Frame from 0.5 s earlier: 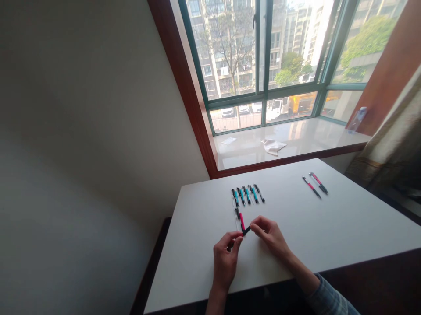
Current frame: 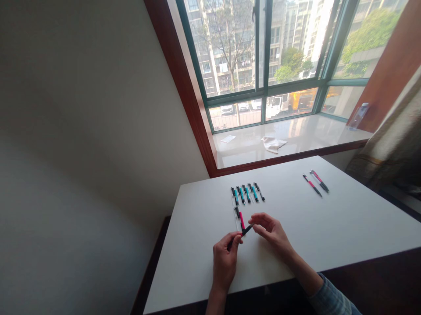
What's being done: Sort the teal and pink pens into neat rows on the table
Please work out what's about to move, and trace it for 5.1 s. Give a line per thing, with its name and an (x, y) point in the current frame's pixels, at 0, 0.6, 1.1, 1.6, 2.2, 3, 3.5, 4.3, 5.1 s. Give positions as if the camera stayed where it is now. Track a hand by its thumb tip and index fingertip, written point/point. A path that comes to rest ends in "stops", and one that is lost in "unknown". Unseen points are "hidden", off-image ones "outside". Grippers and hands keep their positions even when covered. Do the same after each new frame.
pink and black pen: (240, 236) (231, 237) (227, 238) (228, 235) (234, 237) (230, 242) stops
left hand: (241, 236)/(243, 233) (234, 235)/(237, 234) (230, 235)/(234, 234) (231, 235)/(233, 233) (237, 237)/(238, 237) (234, 237)/(236, 234) stops
right hand: (254, 226)/(252, 220) (251, 214)/(249, 205) (245, 209)/(237, 204) (242, 222)/(241, 220) (234, 226)/(247, 230) (234, 226)/(232, 214) (231, 228)/(227, 207) (230, 230)/(222, 210) (247, 205)/(245, 202)

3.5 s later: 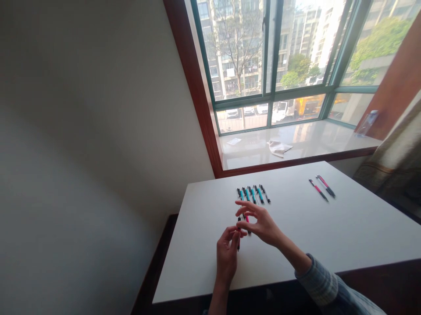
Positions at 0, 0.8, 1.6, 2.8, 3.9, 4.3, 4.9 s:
pink and black pen: (238, 234) (238, 235) (238, 234) (238, 232) (241, 234) (232, 241) (228, 242)
thin pen ink refill: hidden hidden (237, 221) (238, 220) (246, 222) (241, 233) (247, 240)
right hand: (239, 223)/(236, 203) (238, 225)/(231, 206) (255, 202)/(253, 199) (254, 217)/(252, 192) (247, 221)/(246, 224) (244, 234)/(241, 237) (249, 244)/(247, 245)

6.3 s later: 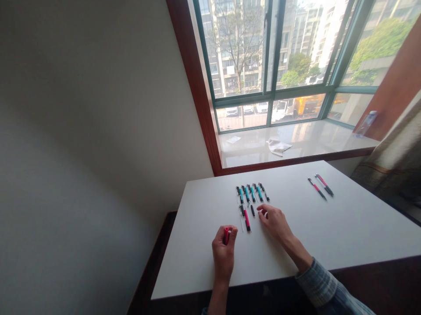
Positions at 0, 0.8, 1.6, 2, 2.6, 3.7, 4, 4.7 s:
pink and black pen: (226, 234) (228, 235) (241, 236) (238, 237) stops
left hand: (236, 229)/(237, 232) (238, 229)/(238, 231) (251, 235)/(248, 244) (249, 233)/(249, 234) (249, 233)/(249, 235) stops
right hand: (260, 212)/(257, 212) (259, 214)/(253, 211) (246, 231)/(245, 233) (251, 211)/(251, 215) (255, 202)/(253, 205) (250, 210)/(247, 211) (251, 210)/(247, 211) (256, 207)/(252, 208)

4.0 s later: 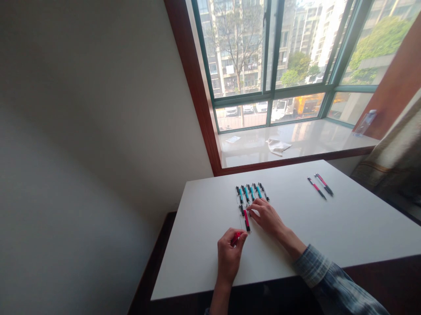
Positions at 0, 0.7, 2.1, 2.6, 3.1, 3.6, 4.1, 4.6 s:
pink and black pen: (237, 237) (237, 237) (241, 234) (252, 229) (250, 224) (262, 214) (257, 220) (257, 221)
left hand: (246, 233)/(247, 237) (246, 233)/(247, 238) (239, 228)/(232, 224) (245, 232)/(241, 229) stops
right hand: (250, 210)/(247, 211) (255, 207)/(251, 208) (252, 247)/(255, 246) (264, 228)/(260, 227) (260, 217)/(254, 214) (262, 217)/(260, 212) (258, 229)/(256, 224) (261, 228)/(253, 224)

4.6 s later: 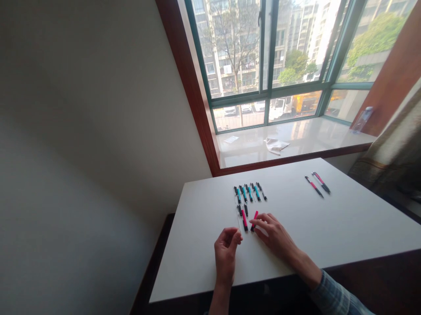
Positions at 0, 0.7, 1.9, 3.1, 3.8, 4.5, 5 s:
left hand: (240, 233)/(239, 232) (241, 233)/(239, 232) (240, 233)/(239, 232) (234, 230)/(234, 222) stops
right hand: (258, 228)/(250, 224) (257, 227)/(253, 229) (253, 214)/(247, 216) (246, 210)/(244, 212) (246, 210)/(245, 215) (270, 195)/(269, 196) (316, 193)/(321, 194)

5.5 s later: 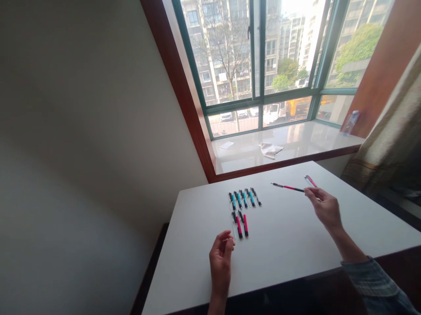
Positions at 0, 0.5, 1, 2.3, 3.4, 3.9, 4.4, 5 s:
pink and black pen: (288, 187) (240, 248) (236, 242) (229, 239) (239, 242) (237, 242) (233, 242) (231, 243)
left hand: (232, 239)/(231, 233) (249, 248)/(246, 242) (241, 242)/(243, 239) (235, 240)/(238, 238) (243, 243)/(242, 243) (240, 243)/(241, 244) (237, 243)/(237, 242) (237, 244)/(237, 240)
right hand: (306, 191)/(305, 190) (250, 232)/(251, 240) (249, 231)/(244, 222) (248, 210)/(240, 204) (239, 231)/(252, 240) (238, 234)/(249, 240) (238, 235)/(232, 227) (234, 235)/(230, 218)

